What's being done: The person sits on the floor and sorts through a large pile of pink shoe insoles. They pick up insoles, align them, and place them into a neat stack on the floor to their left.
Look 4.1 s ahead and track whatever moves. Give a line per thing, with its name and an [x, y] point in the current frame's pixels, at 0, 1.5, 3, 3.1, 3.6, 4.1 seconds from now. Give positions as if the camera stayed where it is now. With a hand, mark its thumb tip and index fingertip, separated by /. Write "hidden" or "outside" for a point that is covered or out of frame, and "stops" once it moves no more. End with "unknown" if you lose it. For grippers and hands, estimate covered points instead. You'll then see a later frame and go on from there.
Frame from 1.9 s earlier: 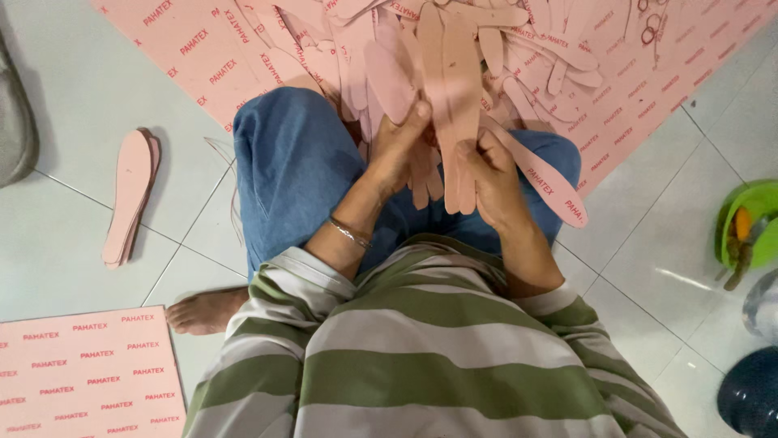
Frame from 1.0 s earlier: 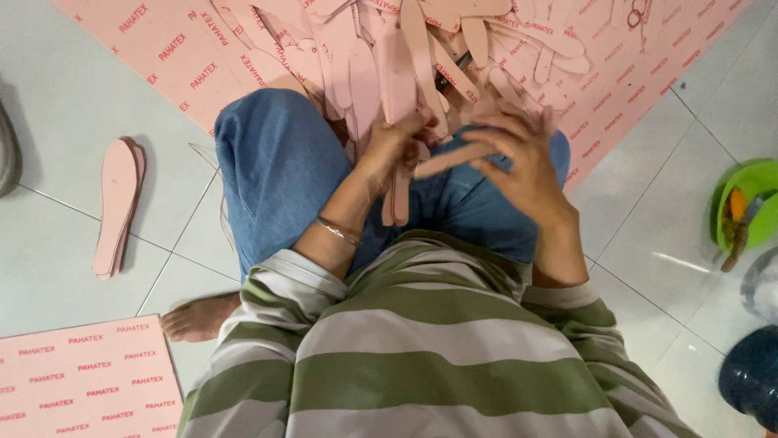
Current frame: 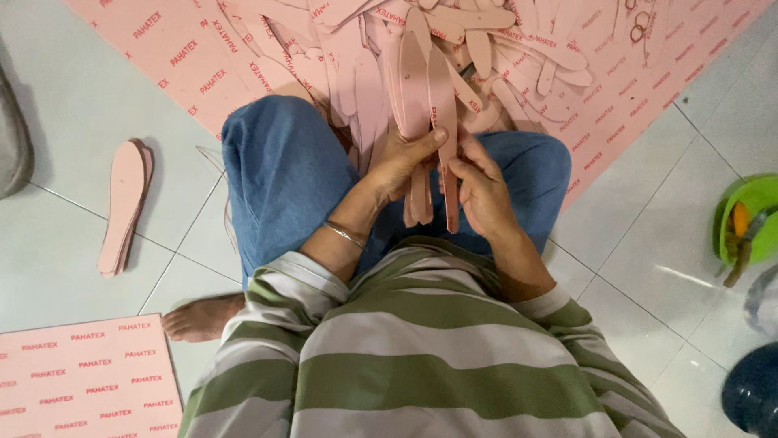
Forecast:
thick bundle of pink insoles: [415, 122] [449, 130] [414, 143] [410, 138] [392, 126] [352, 96]
left hand: [440, 132]/[442, 117] [439, 143]/[433, 107] [425, 129]/[405, 96] [422, 122]/[401, 89] [405, 105]/[383, 79] [371, 78]/[350, 65]
right hand: [456, 162]/[453, 123] [464, 123]/[457, 104] outside outside outside outside

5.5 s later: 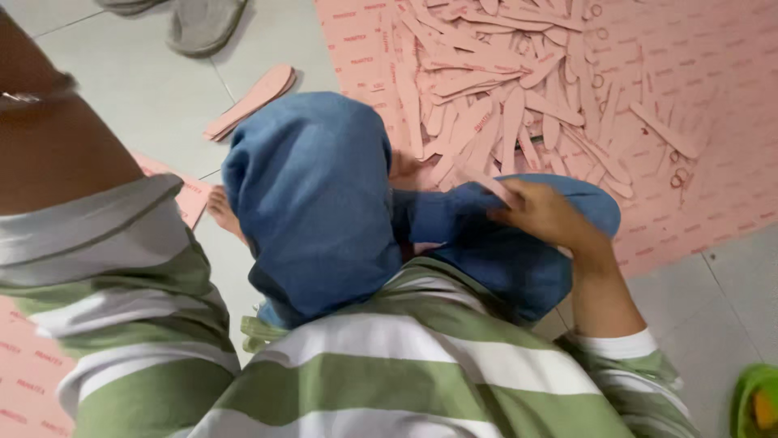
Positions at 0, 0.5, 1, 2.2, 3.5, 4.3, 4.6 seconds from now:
thick bundle of pink insoles: hidden hidden hidden [459, 26] [466, 39] [453, 28] [443, 20]
pink insole: [504, 195] [539, 108] [532, 28] [503, 19] [507, 39] [522, 41] [504, 34]
right hand: [490, 219]/[498, 198] [509, 132]/[520, 90] [545, 20]/outside [492, 46]/[517, 21] [504, 49]/[517, 31] [525, 39]/[523, 37] [509, 39]/[531, 32]

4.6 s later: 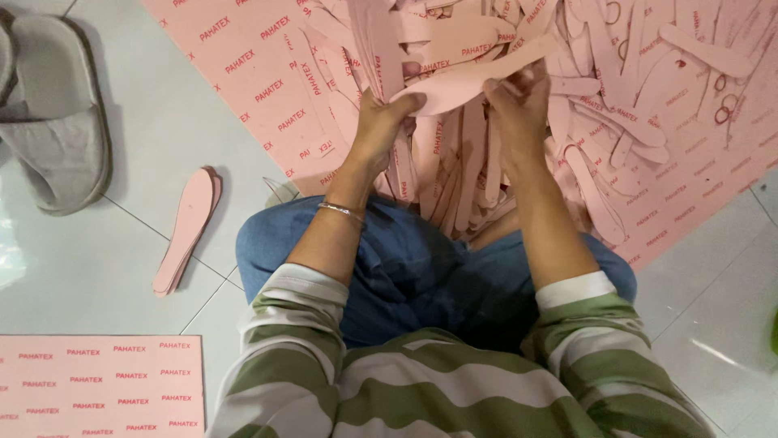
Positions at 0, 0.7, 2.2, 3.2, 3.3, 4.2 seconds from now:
thick bundle of pink insoles: [384, 85] [428, 105] [439, 108] [443, 134] [445, 119] [209, 154]
left hand: [421, 97]/[417, 71] [436, 102]/[449, 90] [456, 146]/[457, 123] [443, 139]/[440, 118] [443, 141]/[441, 119] [242, 133]/[209, 105]
right hand: [491, 85]/[521, 56] [441, 113]/[443, 77] [423, 118]/[430, 71] [417, 147]/[439, 114] [416, 144]/[444, 112] [477, 130]/[500, 78]

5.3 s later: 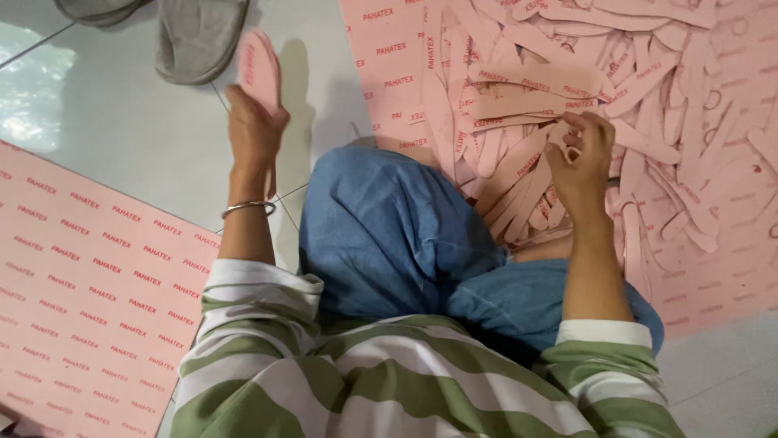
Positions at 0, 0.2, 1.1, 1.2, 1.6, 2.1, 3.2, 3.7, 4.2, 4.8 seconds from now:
thick bundle of pink insoles: [260, 91] [309, 64] [521, 106] [521, 103] [525, 100] [526, 98] [534, 83] [535, 94] [540, 93] [530, 93]
left hand: [284, 103]/[250, 83] [288, 12]/[287, 18] [522, 102]/[527, 94] [525, 101]/[528, 89] [540, 91]/[535, 75] [518, 88]/[525, 79] [538, 79]/[538, 69] [507, 82]/[519, 84] [513, 58]/[512, 61] [504, 59]/[516, 75]
right hand: [548, 148]/[564, 119] [538, 146]/[551, 114] [556, 124]/[554, 94] [552, 123]/[549, 94] [521, 132]/[543, 94] [548, 119]/[550, 90] [524, 122]/[561, 82] [533, 116]/[559, 86] [546, 113]/[565, 85] [513, 125]/[542, 89]

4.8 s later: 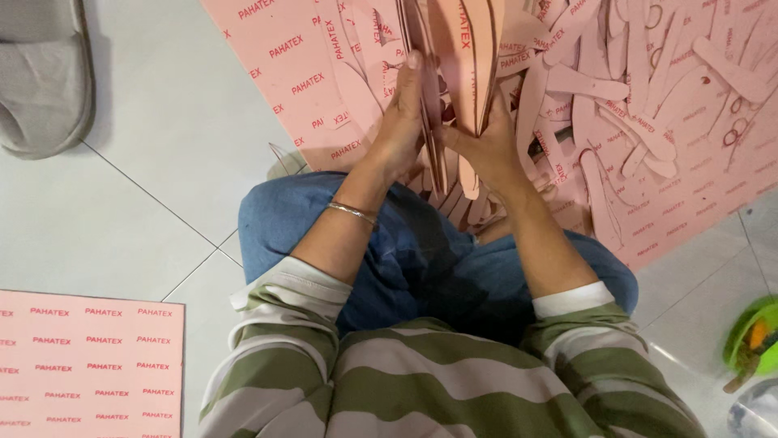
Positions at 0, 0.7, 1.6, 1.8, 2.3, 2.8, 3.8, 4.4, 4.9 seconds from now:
thick bundle of pink insoles: [452, 85] [463, 87] [451, 83] [453, 85] [439, 78] [443, 87] [468, 70] [434, 87] [508, 125]
left hand: [411, 58]/[434, 59] [400, 51]/[437, 46] [458, 90]/[435, 56] [446, 85]/[438, 58] [454, 84]/[436, 61] [438, 69]/[434, 49] [463, 103]/[428, 59] [450, 86]/[441, 75] [495, 139]/[490, 106]
right hand: [442, 129]/[465, 77] [467, 105]/[485, 64] [476, 102]/[465, 78] [477, 101]/[467, 76] [458, 112]/[462, 73] [471, 107]/[461, 79] [456, 132]/[480, 75] [432, 152]/[460, 85] [486, 132]/[489, 91]

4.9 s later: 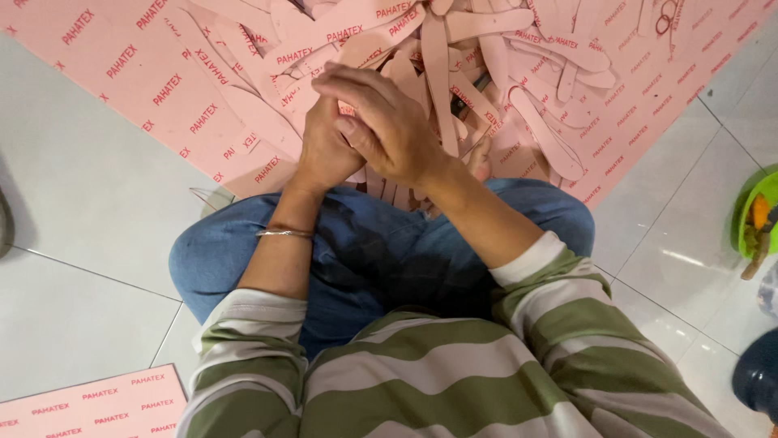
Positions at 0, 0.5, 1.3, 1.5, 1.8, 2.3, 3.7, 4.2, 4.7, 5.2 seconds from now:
thick bundle of pink insoles: [349, 109] [361, 128] [269, 99] [33, 170] [77, 266] [76, 270] [60, 268] stops
pink insole: hidden hidden hidden hidden hidden hidden [282, 91] [297, 100] [274, 85] [274, 83]
pink insole: hidden hidden hidden hidden hidden hidden [412, 30] [431, 9] [297, 83] [303, 79]
left hand: [377, 119]/[359, 87] [385, 131]/[361, 87] [287, 134]/[241, 79] [91, 166]/[16, 152] [108, 228]/[42, 252] [97, 228]/[25, 238] [175, 28]/[183, 41] [234, 27]/[246, 13] [213, 23]/[221, 7] [220, 20]/[233, 7]
right hand: [337, 122]/[322, 80] [341, 132]/[342, 138] [374, 90]/[388, 22] [416, 42]/[420, 20] [410, 50]/[421, 23] [388, 161]/[323, 132] [423, 13]/[430, 0] [422, 34]/[433, 28] [347, 132]/[339, 139] [338, 88]/[346, 76]

